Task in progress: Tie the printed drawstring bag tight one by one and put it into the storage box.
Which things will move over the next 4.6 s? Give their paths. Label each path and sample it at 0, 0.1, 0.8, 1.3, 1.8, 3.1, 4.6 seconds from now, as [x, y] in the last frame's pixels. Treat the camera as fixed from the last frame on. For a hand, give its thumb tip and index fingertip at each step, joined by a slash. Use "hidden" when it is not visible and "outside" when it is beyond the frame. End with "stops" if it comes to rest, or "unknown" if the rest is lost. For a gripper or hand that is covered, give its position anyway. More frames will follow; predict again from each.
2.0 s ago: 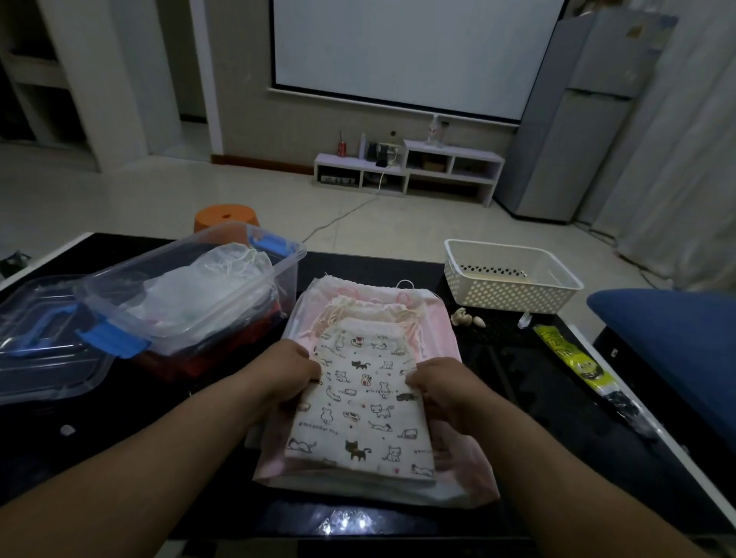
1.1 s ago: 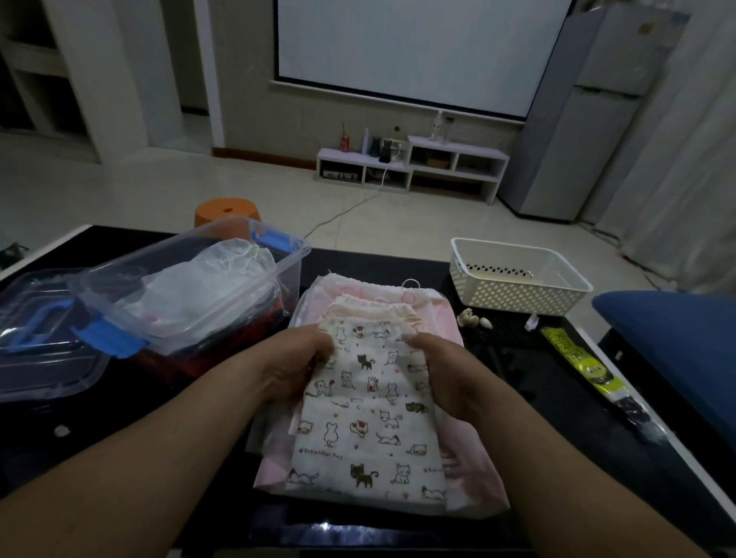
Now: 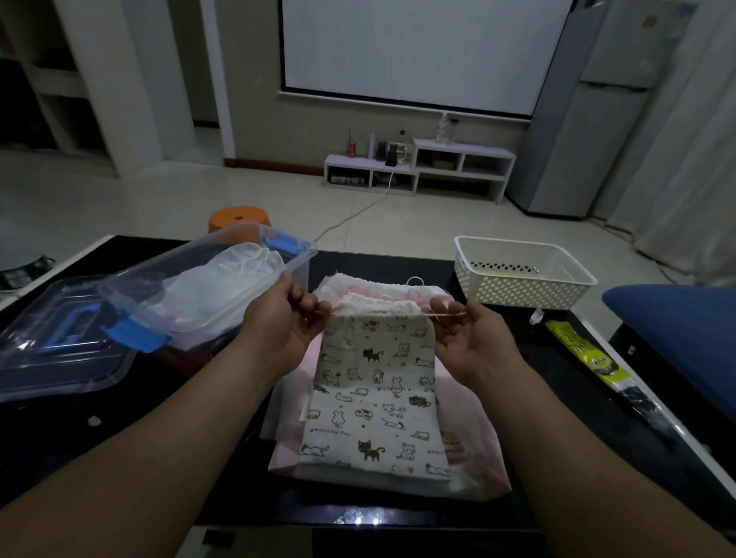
cream cat-print drawstring bag: [375, 394] [375, 397] [376, 405] [372, 409] [372, 420] [375, 412] [376, 411]
left hand: [287, 272]/[299, 292] [283, 269]/[291, 291] [405, 302]/[399, 307] [371, 243]/[367, 269] [328, 248]/[331, 252] [382, 320]/[378, 329] [387, 325]/[383, 331]
right hand: [466, 300]/[450, 308] [474, 306]/[472, 314] [385, 252]/[360, 261] [384, 318]/[367, 318] [367, 343]/[366, 357] [391, 321]/[387, 326] [390, 321]/[389, 325]

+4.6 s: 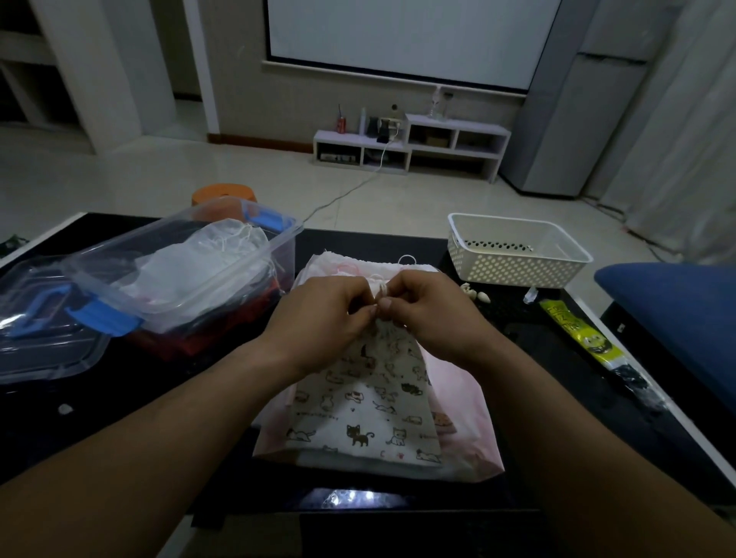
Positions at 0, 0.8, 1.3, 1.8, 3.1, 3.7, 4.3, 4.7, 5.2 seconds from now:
cream cat-print drawstring bag: [366, 394] [365, 396] [364, 396] [363, 393] [365, 378] [309, 291] [208, 258] [200, 276] [209, 270]
left hand: [377, 304]/[373, 311] [380, 314]/[367, 318] [371, 309]/[379, 316] [369, 314]/[369, 322] [356, 273]/[359, 299] [239, 252]/[247, 251] [159, 244]/[153, 220] [166, 263]/[174, 280] [176, 267]/[176, 291]
right hand: [381, 300]/[380, 305] [382, 306]/[376, 308] [375, 301]/[369, 301] [377, 303]/[373, 303] [373, 305]/[372, 306] [368, 251]/[362, 261] [235, 206]/[240, 187] [196, 256]/[211, 256] [238, 238]/[255, 222]

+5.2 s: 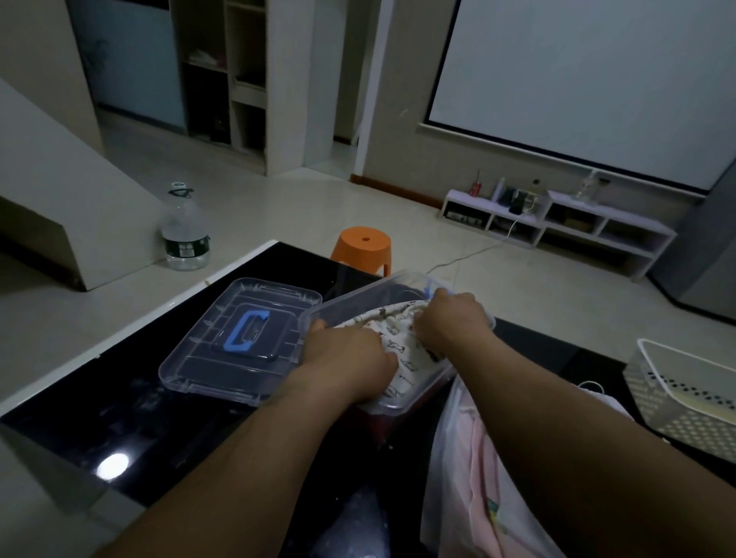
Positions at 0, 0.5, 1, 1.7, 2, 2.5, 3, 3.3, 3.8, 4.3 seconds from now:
cream cat-print drawstring bag: [397, 343] [375, 338] [401, 343] [394, 343] stops
translucent white drawstring bag with cable: [523, 515] [523, 515] [523, 515] [523, 515] [545, 489] [571, 481] [552, 514] [561, 526] [558, 525] [549, 516]
left hand: [390, 345]/[374, 362] [389, 351]/[378, 362] [384, 345]/[379, 356] [526, 488]/[504, 468] [523, 484]/[510, 474] [560, 459]/[573, 455] [534, 461]/[552, 434] [544, 472]/[564, 411] [550, 418]/[563, 422] [506, 410]/[521, 414]
right hand: [427, 317]/[441, 303] [385, 323]/[397, 332] [422, 296]/[416, 302] [663, 515]/[654, 531] [612, 528]/[620, 547] [630, 454]/[603, 460] [606, 492]/[580, 466] [636, 445]/[600, 435] [637, 452]/[620, 446] [653, 481]/[643, 477]

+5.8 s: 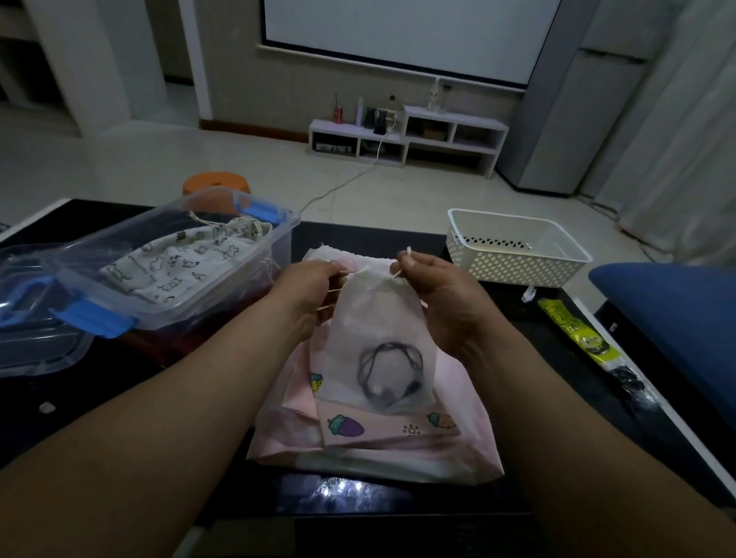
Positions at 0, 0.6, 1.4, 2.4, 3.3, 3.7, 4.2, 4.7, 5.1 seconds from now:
translucent white drawstring bag with cable: [377, 343] [376, 367] [380, 362] [378, 363] [384, 355] [385, 352] [381, 349] [370, 310] [219, 247]
left hand: [343, 269]/[354, 273] [370, 249]/[383, 257] [383, 281]/[376, 296] [384, 302]/[376, 310] [361, 287]/[359, 302] [356, 269]/[370, 315] [364, 292]/[385, 301] [329, 283]/[337, 294] [164, 235]/[174, 231]
right hand: [398, 261]/[392, 268] [372, 302]/[361, 310] [387, 290]/[383, 301] [387, 290]/[379, 289] [406, 275]/[400, 287] [420, 277]/[417, 289] [395, 283]/[387, 286] [415, 265]/[410, 265] [305, 209]/[296, 219]

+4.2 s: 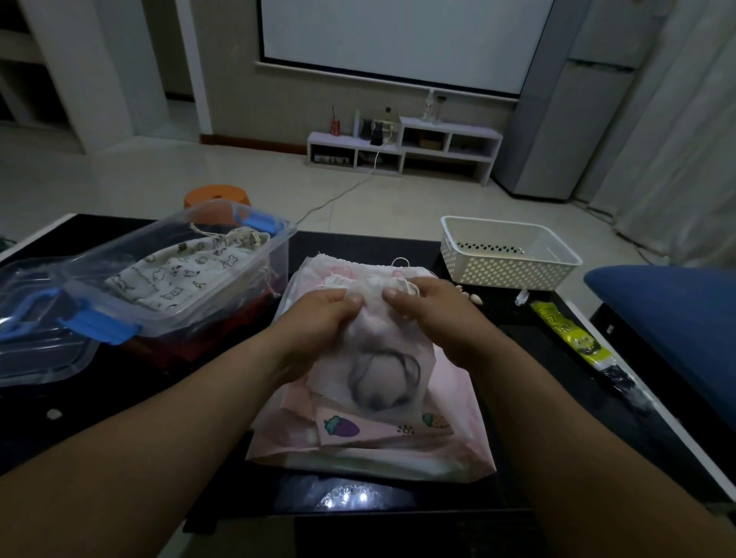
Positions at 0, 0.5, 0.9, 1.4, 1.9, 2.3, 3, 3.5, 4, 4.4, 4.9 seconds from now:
translucent white drawstring bag with cable: [374, 351] [362, 313] [218, 256] [173, 248] [158, 236] [166, 264] [210, 285] [199, 269] [183, 265] stops
pink strawberry-print drawstring bag: [377, 420] [377, 420] [377, 420] [377, 420] [377, 420] [377, 420] [377, 420] [377, 420] [377, 420] [365, 376] [356, 373]
left hand: [357, 297]/[378, 306] [322, 289]/[331, 299] [166, 246]/[175, 242] [151, 240]/[154, 218] [181, 252]/[196, 253] [312, 307]/[313, 315] [243, 218]/[243, 214] [223, 202]/[224, 207] [264, 260]/[282, 225] [325, 360]/[310, 348] [314, 332]/[317, 336]
right hand: [387, 288]/[379, 291] [407, 271]/[402, 270] [299, 219]/[291, 229] [210, 209]/[230, 181] [190, 217]/[199, 203] [380, 282]/[379, 299] [261, 240]/[247, 219] [258, 239]/[258, 255] [374, 298]/[367, 286] [410, 366]/[416, 374] [396, 356]/[394, 359]

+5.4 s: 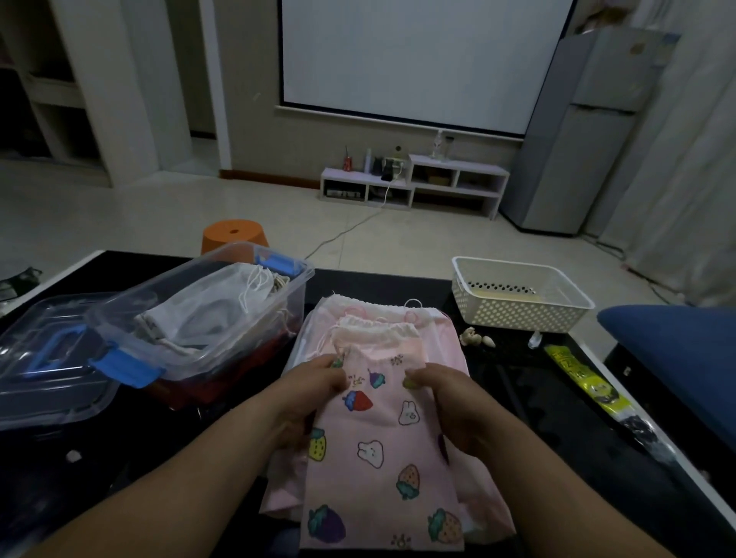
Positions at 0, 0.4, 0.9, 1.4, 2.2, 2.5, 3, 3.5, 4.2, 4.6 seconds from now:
pink strawberry-print drawstring bag: [379, 446] [382, 456] [384, 455] [383, 453] [380, 474] [382, 472] [382, 473] [396, 498] [391, 490] [394, 505]
left hand: [342, 393]/[359, 378] [351, 331]/[367, 337] [326, 326]/[340, 339] [329, 327]/[340, 330] [306, 324]/[312, 341] [395, 327]/[411, 352] [372, 283]/[391, 305] [345, 339]/[328, 347] [382, 347]/[378, 366] [392, 352]/[395, 368]
right hand: [407, 377]/[399, 377] [415, 337]/[401, 338] [436, 333]/[421, 342] [449, 335]/[438, 343] [481, 345]/[486, 353] [430, 291]/[410, 314] [388, 349]/[370, 345] [393, 376]/[388, 384] [400, 368]/[392, 370] [387, 377]/[378, 382]

